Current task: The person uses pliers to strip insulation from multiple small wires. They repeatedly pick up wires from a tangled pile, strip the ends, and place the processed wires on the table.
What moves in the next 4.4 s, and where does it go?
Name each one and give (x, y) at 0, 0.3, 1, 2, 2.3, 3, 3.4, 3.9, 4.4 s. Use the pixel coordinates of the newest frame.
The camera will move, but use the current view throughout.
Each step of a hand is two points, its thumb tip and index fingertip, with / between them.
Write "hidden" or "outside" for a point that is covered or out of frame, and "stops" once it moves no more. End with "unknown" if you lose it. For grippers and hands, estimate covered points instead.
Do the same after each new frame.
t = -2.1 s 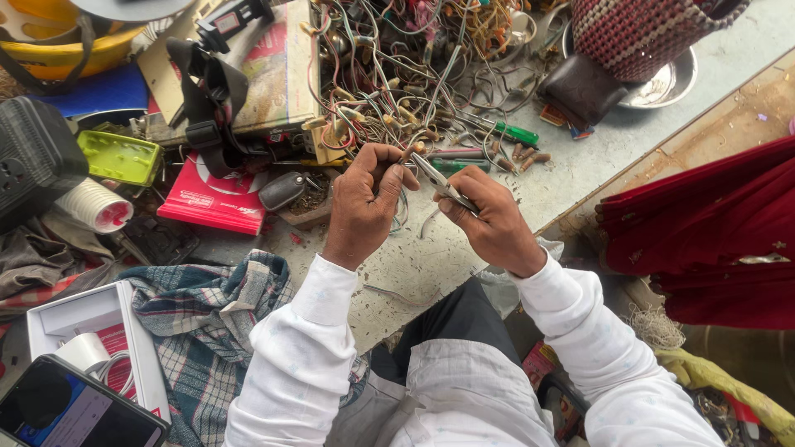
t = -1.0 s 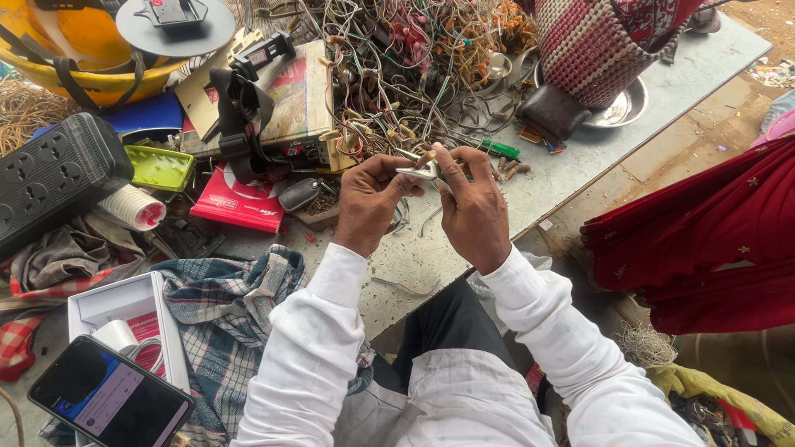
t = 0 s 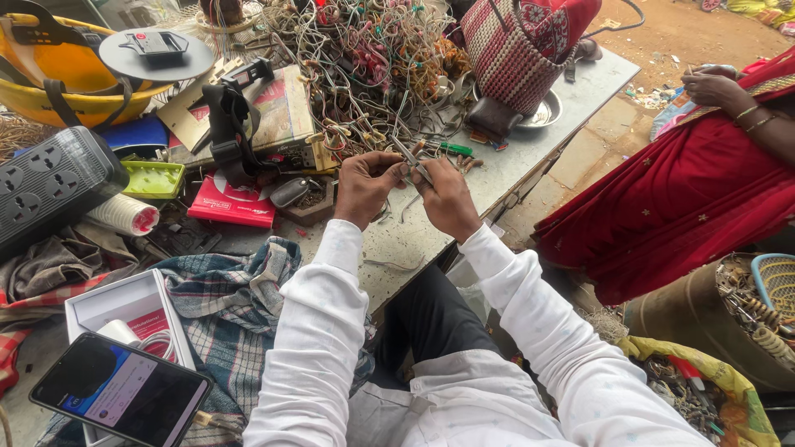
metal needle-nose pliers: (414, 163) (411, 161) (423, 176) (464, 168) (451, 184) (473, 148) (471, 158) (468, 165) (449, 195)
left hand: (405, 167)/(404, 159) (401, 168)/(401, 165) (409, 187)/(408, 189) (396, 177)/(396, 181) (397, 174)/(397, 178) (390, 175)/(394, 176) stops
right hand: (414, 175)/(417, 166) (413, 175)/(407, 188) (416, 189)/(432, 205) (468, 182)/(475, 182) (451, 198)/(451, 187) (470, 166)/(471, 156) (468, 171)/(471, 161) (469, 177)/(472, 166) (462, 169)/(461, 159)

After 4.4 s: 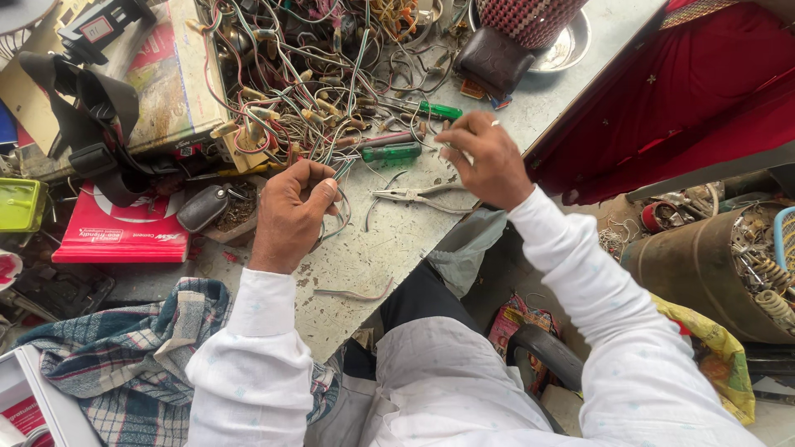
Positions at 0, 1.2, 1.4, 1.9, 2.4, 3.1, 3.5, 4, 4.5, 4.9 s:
bunch of short grey-green wires: (338, 190) (342, 189) (342, 191) (342, 191) (343, 190) (343, 189) (354, 189) (346, 168) (316, 170) (324, 163)
left hand: (331, 182)/(336, 180) (336, 182)/(339, 182) (335, 184)/(339, 185) (336, 180)/(339, 180) (340, 182)/(341, 181) (344, 183)/(345, 177) (360, 194)/(349, 183) (366, 197)/(349, 165) (308, 164)/(299, 159) (324, 166)/(321, 151)
right hand: (438, 154)/(436, 140) (457, 149)/(455, 128) (473, 151)/(469, 128) (471, 125)/(472, 110) (401, 120)/(443, 98) (441, 75)/(457, 74) (377, 198)/(363, 165) (406, 137)/(400, 139) (447, 109)/(447, 105) (458, 94)/(463, 90)

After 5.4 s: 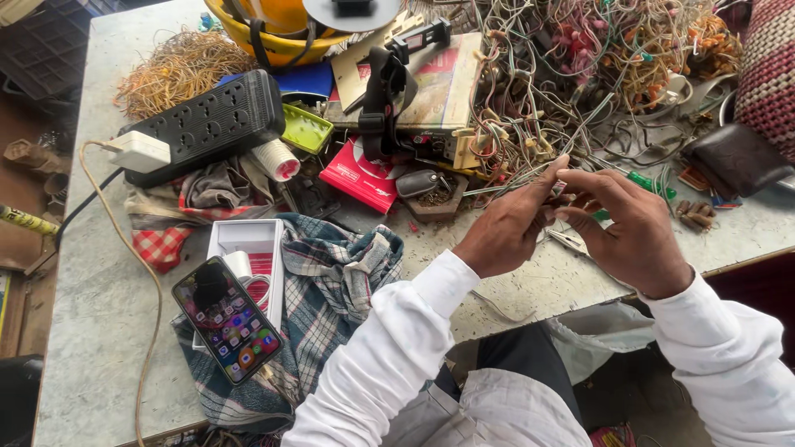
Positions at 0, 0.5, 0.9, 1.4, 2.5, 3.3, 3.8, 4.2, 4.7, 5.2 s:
metal needle-nose pliers: (574, 245) (574, 245) (574, 245) (574, 245) (617, 253) (601, 232) (633, 229) (615, 234) (585, 220) (576, 211)
bunch of short grey-green wires: (553, 192) (553, 191) (555, 196) (559, 202) (549, 200) (554, 201) (557, 196) (557, 194) (552, 196) (561, 212)
small brown bulb holder: hidden hidden hidden hidden (580, 183) (580, 177) (580, 171) (582, 172) (569, 168) (589, 187)
left hand: (545, 209)/(563, 149) (555, 206)/(550, 196) (558, 216)/(549, 209) (554, 216)/(552, 209) (559, 199)/(558, 192) (560, 195)/(558, 191) (558, 193)/(557, 187) (556, 191)/(554, 187) (552, 189)/(553, 186) (569, 209)/(567, 207)
right hand: (558, 213)/(563, 175) (565, 204)/(568, 189) (572, 216)/(570, 200) (579, 211)/(582, 195) (635, 267)/(650, 248) (622, 244)/(601, 242) (631, 240)/(609, 234) (608, 256)/(596, 225) (596, 239)/(595, 220) (595, 235)/(601, 201)

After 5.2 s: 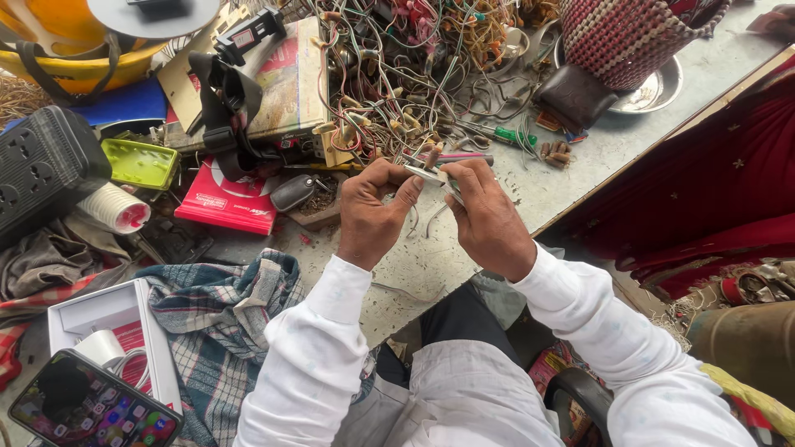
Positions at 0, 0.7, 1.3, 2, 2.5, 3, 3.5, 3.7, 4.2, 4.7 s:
metal needle-nose pliers: (437, 178) (449, 188) (444, 191) (469, 175) (469, 178) (548, 165) (515, 196) (476, 227) (442, 222) (442, 222)
bunch of short grey-green wires: (416, 186) (427, 190) (429, 200) (437, 195) (439, 197) (426, 188) (421, 182) (418, 181) (434, 200) (439, 191)
small brown bulb holder: (432, 155) (444, 166) (447, 174) hidden hidden hidden hidden hidden hidden hidden
left hand: (422, 181)/(420, 179) (428, 191)/(426, 186) (430, 198)/(429, 191) (440, 198)/(432, 194) (441, 199)/(435, 196) (426, 193)/(420, 192) (424, 187)/(420, 180) (421, 185)/(420, 178) (441, 211)/(429, 195) (429, 213)/(436, 190)
right hand: (451, 199)/(445, 167) (446, 206)/(444, 178) (446, 211)/(446, 199) (465, 194)/(465, 209) (463, 195)/(469, 218) (541, 158)/(536, 187) (512, 215)/(508, 195) (483, 243)/(474, 212) (458, 200)/(445, 188) (499, 153)/(485, 159)

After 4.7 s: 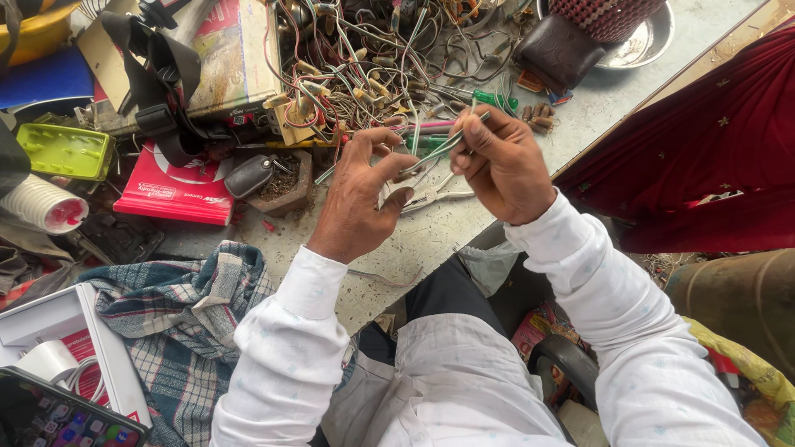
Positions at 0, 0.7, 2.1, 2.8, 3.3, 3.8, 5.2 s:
bunch of short grey-green wires: (416, 164) (367, 145) (379, 169) (389, 163) (403, 173) (403, 173) (392, 166)
left hand: (406, 189)/(412, 163) (365, 147)/(357, 132) (390, 178)/(381, 166) (399, 174)/(395, 165) (396, 179)/(411, 153) (416, 182)/(404, 173) (401, 177)/(400, 160)
right hand: (480, 120)/(465, 126) (444, 143)/(453, 116) (392, 185)/(388, 144) (419, 203)/(421, 198) (428, 153)/(436, 149) (420, 174)/(423, 161) (406, 159)/(419, 152)

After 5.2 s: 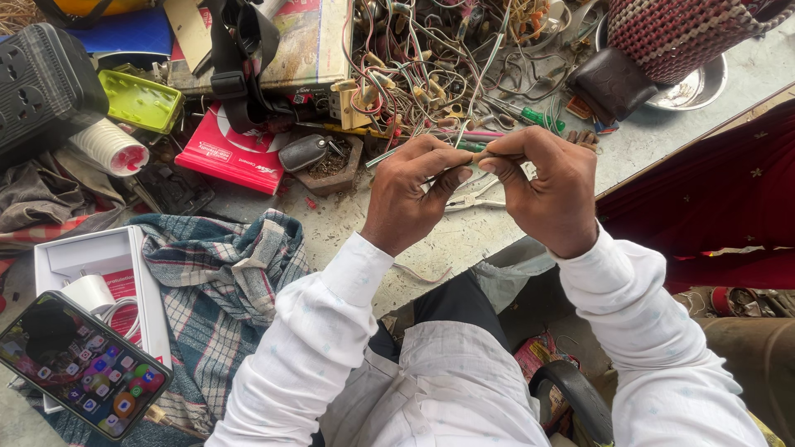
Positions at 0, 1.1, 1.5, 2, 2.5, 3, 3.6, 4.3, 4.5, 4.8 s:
metal needle-nose pliers: (472, 199) (515, 195) (529, 173) (506, 152) (491, 159) (501, 167) (513, 178) (502, 151) (498, 149) (616, 114)
bunch of short grey-green wires: (462, 161) (453, 153) (451, 150) (455, 155) (473, 167) (475, 175) (494, 181) (452, 158) (449, 154) (460, 153)
small brown bulb holder: (479, 156) (471, 139) (468, 125) (469, 119) (492, 136) (498, 143) (516, 160) hidden hidden hidden
left hand: (468, 174)/(472, 157) (457, 157)/(463, 144) (453, 153)/(456, 137) (457, 152)/(455, 139) (470, 165)/(472, 156) (474, 167)/(474, 159) (496, 186)/(495, 179) (450, 142)/(444, 141) (448, 143)/(444, 139) (455, 152)/(458, 145)
right hand: (479, 157)/(495, 152) (526, 203)/(521, 183) (522, 196)/(510, 199) (517, 164)/(510, 138) (503, 168)/(503, 130) (490, 180)/(496, 159) (486, 197)/(508, 200) (487, 166)/(504, 159) (491, 160)/(508, 161) (590, 130)/(601, 134)

